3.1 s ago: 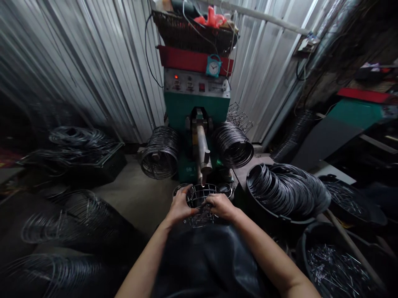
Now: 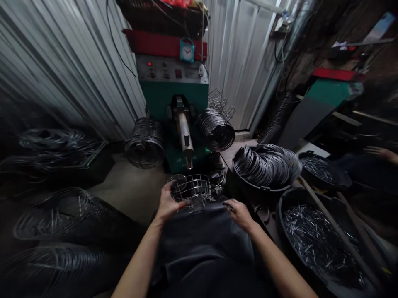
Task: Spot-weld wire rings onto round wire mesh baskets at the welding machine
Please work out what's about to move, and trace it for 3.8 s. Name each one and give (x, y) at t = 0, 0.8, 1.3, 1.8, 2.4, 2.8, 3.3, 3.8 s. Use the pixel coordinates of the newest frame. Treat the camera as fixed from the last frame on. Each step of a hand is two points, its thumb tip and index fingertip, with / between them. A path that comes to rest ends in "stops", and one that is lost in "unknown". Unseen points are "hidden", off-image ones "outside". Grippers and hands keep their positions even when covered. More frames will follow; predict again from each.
round wire mesh basket: (189, 187) (196, 190) (194, 188) (190, 183) (191, 177) (188, 176) (183, 176) (183, 176)
bunch of short wire pieces: (229, 208) (201, 194) (199, 190) (195, 179) (211, 179) (225, 213) (228, 214) (233, 208)
right hand: (225, 207)/(220, 204) (199, 199)/(194, 193) (199, 195)/(192, 192) (195, 183)/(189, 181) (203, 181)/(204, 177) (220, 206)/(221, 206) (227, 205)/(226, 205) (231, 209)/(230, 210)

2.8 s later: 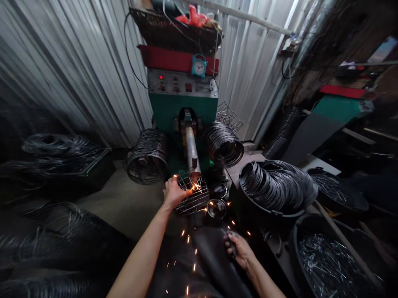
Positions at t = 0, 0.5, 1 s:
bunch of short wire pieces: (231, 243) (234, 245) (239, 235)
left hand: (190, 190)/(179, 176) (155, 229)/(147, 233) (145, 237)/(140, 242)
right hand: (226, 234)/(227, 233) (234, 233)/(232, 233) (237, 237)/(236, 238)

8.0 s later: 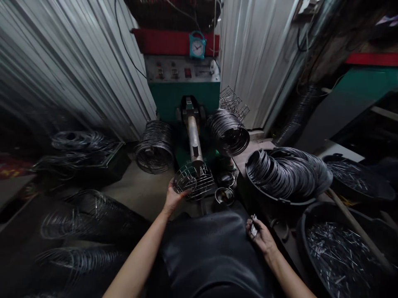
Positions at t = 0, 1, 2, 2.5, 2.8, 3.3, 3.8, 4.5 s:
round wire mesh basket: (194, 181) (193, 205) (199, 205) (203, 205) (202, 208) (202, 208) (200, 200) (195, 193)
bunch of short wire pieces: (254, 228) (252, 228) (243, 220) (214, 201) (213, 205) (211, 210) (207, 205) (203, 190)
left hand: (191, 188)/(177, 176) (192, 211)/(180, 187) (195, 208)/(186, 186) (201, 214)/(197, 189) (202, 214)/(198, 189) (199, 213)/(196, 188) (197, 207)/(194, 183) (195, 193)/(192, 174)
right hand: (251, 218)/(253, 218) (244, 225)/(243, 223) (237, 218)/(236, 218) (211, 210)/(212, 202) (210, 209)/(207, 208) (207, 213)/(201, 210) (204, 209)/(200, 206) (201, 194)/(198, 193)

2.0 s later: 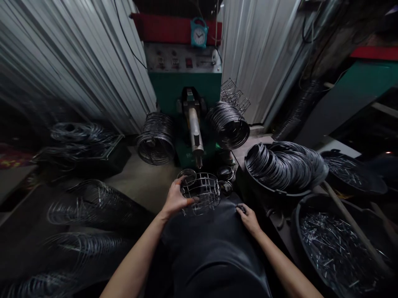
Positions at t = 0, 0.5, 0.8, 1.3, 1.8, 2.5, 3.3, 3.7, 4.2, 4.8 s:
round wire mesh basket: (200, 193) (204, 193) (203, 196) (203, 196) (201, 189) (196, 183) (197, 174) (196, 173) (194, 173) (196, 170)
bunch of short wire pieces: (241, 209) (214, 190) (213, 194) (211, 198) (208, 194) (204, 180) (223, 196) (230, 212) (233, 212) (239, 211)
left hand: (196, 197)/(187, 177) (202, 202)/(198, 179) (202, 202)/(199, 180) (200, 202)/(197, 179) (198, 196)/(195, 174) (196, 183)/(193, 165) (198, 174)/(192, 157) (198, 171)/(191, 156) (197, 170)/(192, 154) (192, 177)/(182, 163)
right hand: (236, 207)/(235, 208) (211, 198)/(212, 192) (210, 197)/(207, 197) (207, 201)/(202, 199) (204, 197)/(200, 195) (202, 184)/(199, 183) (216, 191)/(218, 191) (225, 203)/(227, 203) (229, 203)/(229, 202) (232, 209)/(232, 208)

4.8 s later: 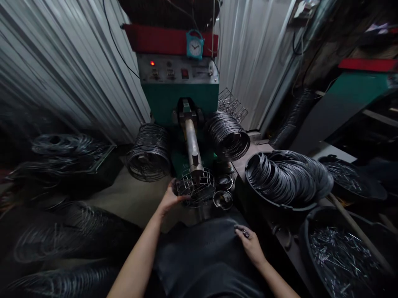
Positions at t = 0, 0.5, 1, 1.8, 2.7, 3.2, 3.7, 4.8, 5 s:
round wire mesh basket: (194, 188) (196, 209) (202, 214) (202, 212) (197, 196) (198, 191) (195, 191) (192, 189) (193, 194)
bunch of short wire pieces: (243, 232) (231, 232) (211, 211) (207, 217) (203, 192) (234, 224) (245, 227) (245, 224) (240, 233)
left hand: (189, 195)/(179, 178) (190, 220)/(180, 194) (200, 224)/(196, 195) (200, 219)/(194, 192) (197, 196)/(188, 176) (198, 191)/(186, 173) (196, 187)/(186, 171) (186, 195)/(174, 186) (186, 204)/(174, 189)
right hand: (235, 231)/(235, 228) (225, 235)/(220, 230) (208, 217)/(206, 214) (205, 221)/(199, 219) (200, 195)/(197, 194) (230, 224)/(230, 216) (243, 217)/(244, 216) (237, 221)/(236, 219) (236, 232)/(233, 230)

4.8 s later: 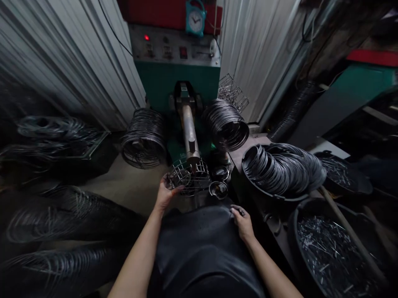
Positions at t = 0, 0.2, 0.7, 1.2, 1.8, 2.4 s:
round wire mesh basket: (189, 177) (190, 182) (200, 197) (199, 197) (196, 194) (194, 189)
bunch of short wire pieces: (239, 212) (234, 219) (211, 197) (205, 200) (204, 197) (201, 186)
left hand: (183, 183)/(171, 173) (182, 191)/(171, 177) (196, 208)/(191, 183) (195, 203)/(190, 179) (192, 199)/(188, 175) (193, 189)/(187, 168)
right hand: (232, 209)/(231, 207) (230, 219)/(227, 217) (209, 206)/(206, 198) (202, 205)/(197, 199) (199, 200)/(195, 199) (199, 189)/(194, 187)

